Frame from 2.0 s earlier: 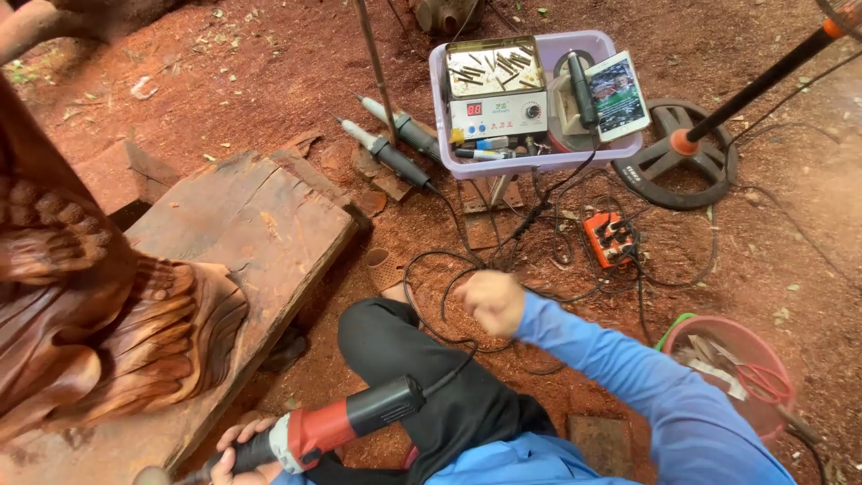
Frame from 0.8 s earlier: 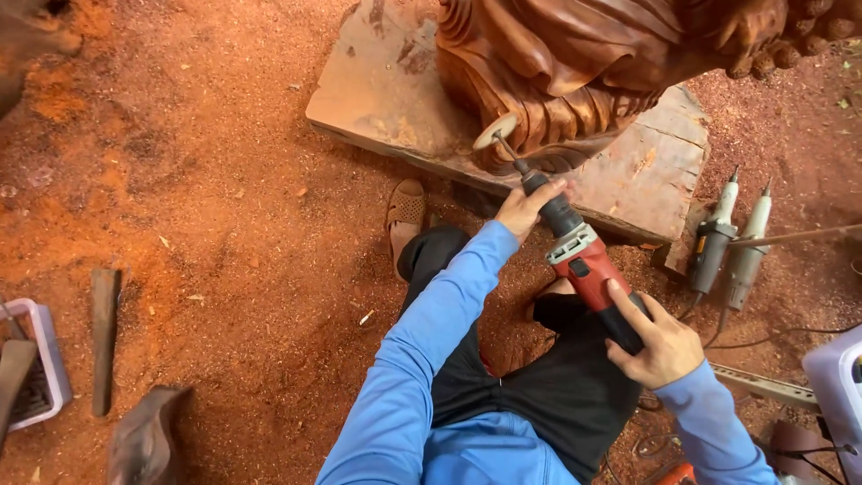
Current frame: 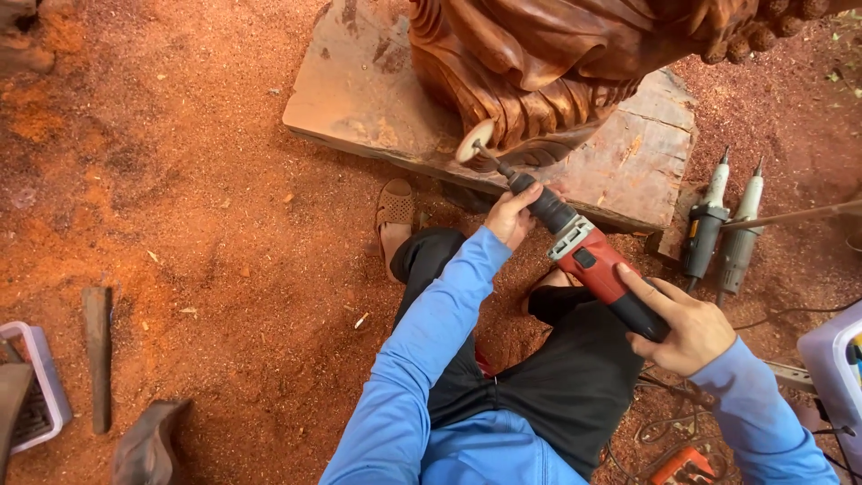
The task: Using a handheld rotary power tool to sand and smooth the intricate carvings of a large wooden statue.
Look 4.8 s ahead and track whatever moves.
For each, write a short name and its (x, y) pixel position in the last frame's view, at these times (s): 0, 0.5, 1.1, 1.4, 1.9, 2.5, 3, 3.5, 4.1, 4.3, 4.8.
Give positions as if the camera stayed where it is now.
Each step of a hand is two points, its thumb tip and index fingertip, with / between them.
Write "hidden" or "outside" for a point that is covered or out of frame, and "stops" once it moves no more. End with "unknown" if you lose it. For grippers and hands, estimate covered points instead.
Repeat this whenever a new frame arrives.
red and black rotary grinder with sanding disc: (582, 251) (569, 241) (554, 247) (556, 257) (555, 250) (553, 248) (559, 253) (563, 254) (543, 232) (550, 242) (539, 238)
left hand: (539, 185)/(556, 193) (529, 174)/(548, 180) (518, 184)/(530, 191) (528, 194)/(537, 210) (527, 186)/(535, 201) (521, 185)/(532, 194) (526, 190)/(538, 199) (531, 194)/(546, 202) (510, 164)/(522, 174) (510, 182)/(522, 198) (500, 180)/(517, 196)
right hand: (635, 341)/(625, 266) (616, 336)/(610, 263) (602, 336)/(590, 263) (608, 346)/(591, 273) (608, 340)/(591, 267) (608, 334)/(585, 260) (609, 337)/(589, 262) (602, 339)/(588, 265) (590, 325)/(572, 248) (603, 336)/(579, 253) (589, 328)/(565, 248)

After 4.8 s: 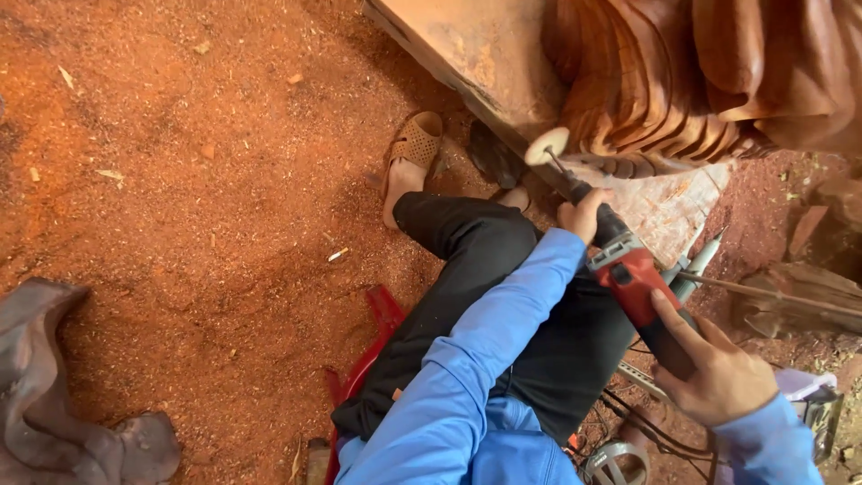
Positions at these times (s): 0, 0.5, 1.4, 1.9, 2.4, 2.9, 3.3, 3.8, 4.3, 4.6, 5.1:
red and black rotary grinder with sanding disc: (625, 267) (630, 250) (638, 248) (637, 236) (640, 226) (632, 210) (605, 199) (622, 261) (625, 278) (624, 277) (616, 292)
left hand: (609, 190)/(598, 207) (617, 170)/(612, 190) (605, 175)/(615, 189) (611, 158)/(621, 183) (624, 124)/(629, 165) (625, 103)/(637, 140) (618, 94)/(616, 126) (648, 157)/(644, 172) (650, 176)/(642, 161) (647, 182)/(647, 170) (642, 202)/(642, 199)
right hand: (652, 374)/(658, 292) (654, 357)/(665, 277) (689, 356)/(678, 268) (675, 350)/(676, 261) (652, 342)/(679, 257) (633, 323)/(669, 240) (596, 304)/(635, 232) (604, 361)/(648, 299) (608, 378)/(652, 318) (607, 374)/(648, 318) (599, 390)/(637, 332)

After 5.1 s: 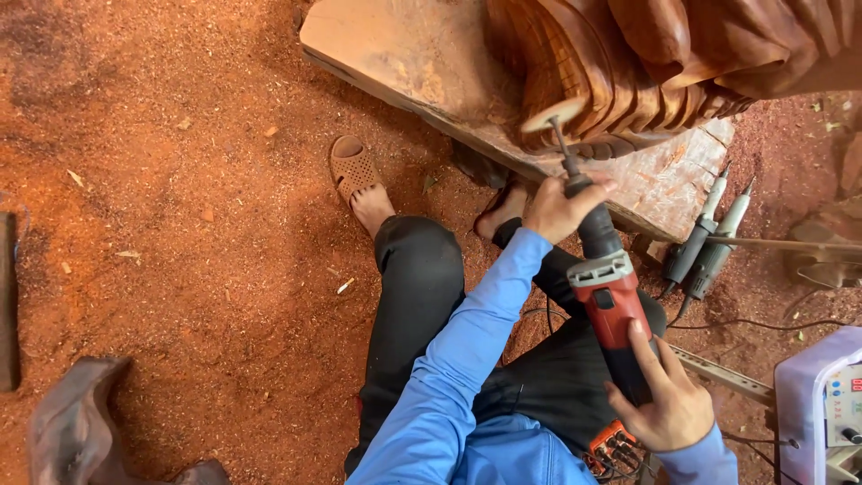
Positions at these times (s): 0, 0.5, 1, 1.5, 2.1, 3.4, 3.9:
red and black rotary grinder with sanding disc: (606, 287) (622, 283) (660, 305) (711, 299) (718, 232) (716, 232) (724, 235)
left hand: (611, 191)/(615, 185) (619, 185)/(609, 207) (658, 213)/(659, 230) (656, 203)/(670, 222) (658, 167)/(675, 175) (663, 175)/(665, 181) (691, 175)/(677, 150)
right hand: (608, 390)/(637, 325) (630, 386)/(653, 319) (672, 408)/(701, 335) (713, 332)/(724, 295) (747, 257)/(756, 213) (741, 243)/(737, 219) (743, 249)/(749, 226)

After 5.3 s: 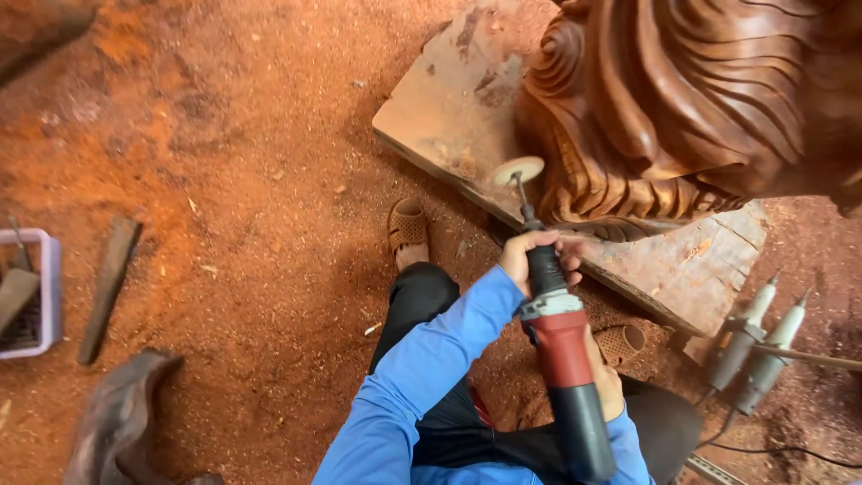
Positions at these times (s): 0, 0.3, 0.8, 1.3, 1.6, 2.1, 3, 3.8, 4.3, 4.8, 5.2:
red and black rotary grinder with sanding disc: (556, 327) (534, 280) (545, 244) (534, 241) (520, 229) (540, 228) (497, 271) (490, 285) (471, 282) (511, 277) (567, 307)
large carved wooden statue: (700, 94) (700, 94) (700, 94) (700, 94) (700, 94) (700, 94) (700, 94) (718, 78) (716, 98) (714, 125) (714, 125)
left hand: (557, 233)/(562, 247) (555, 189)/(558, 195) (568, 195)/(546, 202) (564, 194)/(551, 190) (536, 184)/(526, 186) (556, 181)/(544, 182) (473, 200)/(496, 215) (459, 225)/(489, 232) (435, 226)/(462, 229) (482, 218)/(502, 224) (582, 252)/(585, 255)
right hand: (587, 380)/(613, 327) (531, 377)/(557, 299) (530, 338)/(574, 274) (515, 331)/(556, 271) (507, 317)/(535, 252) (523, 318)/(562, 258) outside outside unknown

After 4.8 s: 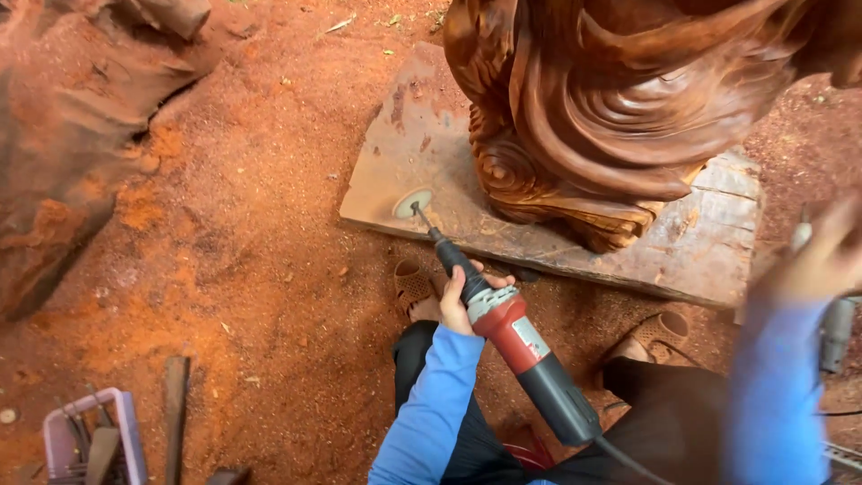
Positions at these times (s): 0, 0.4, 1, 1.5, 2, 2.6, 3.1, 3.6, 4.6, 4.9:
red and black rotary grinder with sanding disc: (504, 318) (568, 330) (571, 325) (560, 326) (561, 326) (564, 329) (574, 332) (580, 332) (559, 331) (563, 331)
left hand: (458, 271)/(479, 270) (558, 275)/(566, 275) (553, 271)/(570, 272) (554, 268)/(554, 257) (560, 268)/(553, 255) (553, 271)/(553, 266) (575, 282)/(567, 276) (583, 282)/(577, 276) (557, 274)/(550, 279) (566, 277)/(557, 279)
right hand: (857, 198)/(830, 234) (578, 435)/(605, 365) (597, 425)/(613, 359) (571, 420)/(594, 356) (567, 414)/(589, 355) (567, 408)/(591, 354) (578, 409)/(605, 356) (579, 410)/(611, 357) (561, 408)/(586, 354) (563, 405)/(591, 351)

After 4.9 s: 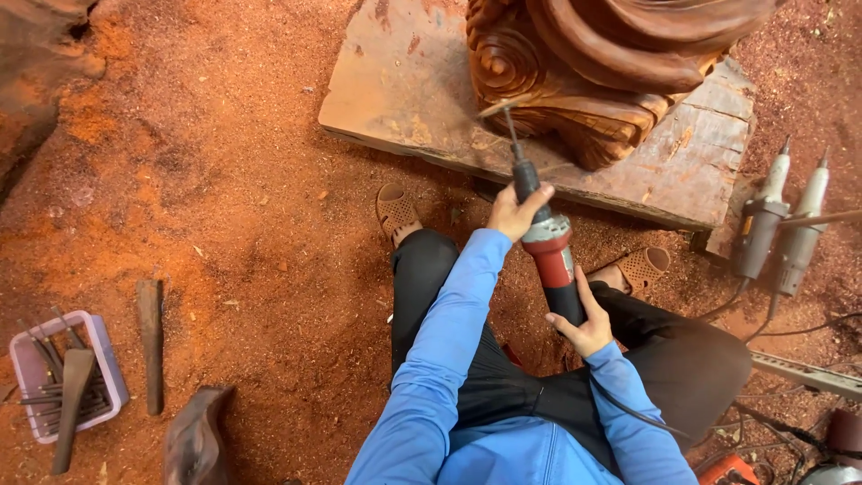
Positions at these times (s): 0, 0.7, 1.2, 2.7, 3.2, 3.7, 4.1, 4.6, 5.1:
red and black rotary grinder with sanding disc: (548, 244) (560, 251) (555, 242) (525, 249) (522, 252) (517, 260) (538, 276) (541, 276) (562, 259)
left hand: (556, 187)/(546, 192) (571, 198)/(557, 204) (569, 186)/(561, 194) (489, 178)/(506, 187) (487, 182)/(507, 188) (486, 193)/(499, 200) (541, 214)/(535, 220) (554, 218)/(550, 220) (561, 208)/(560, 210)

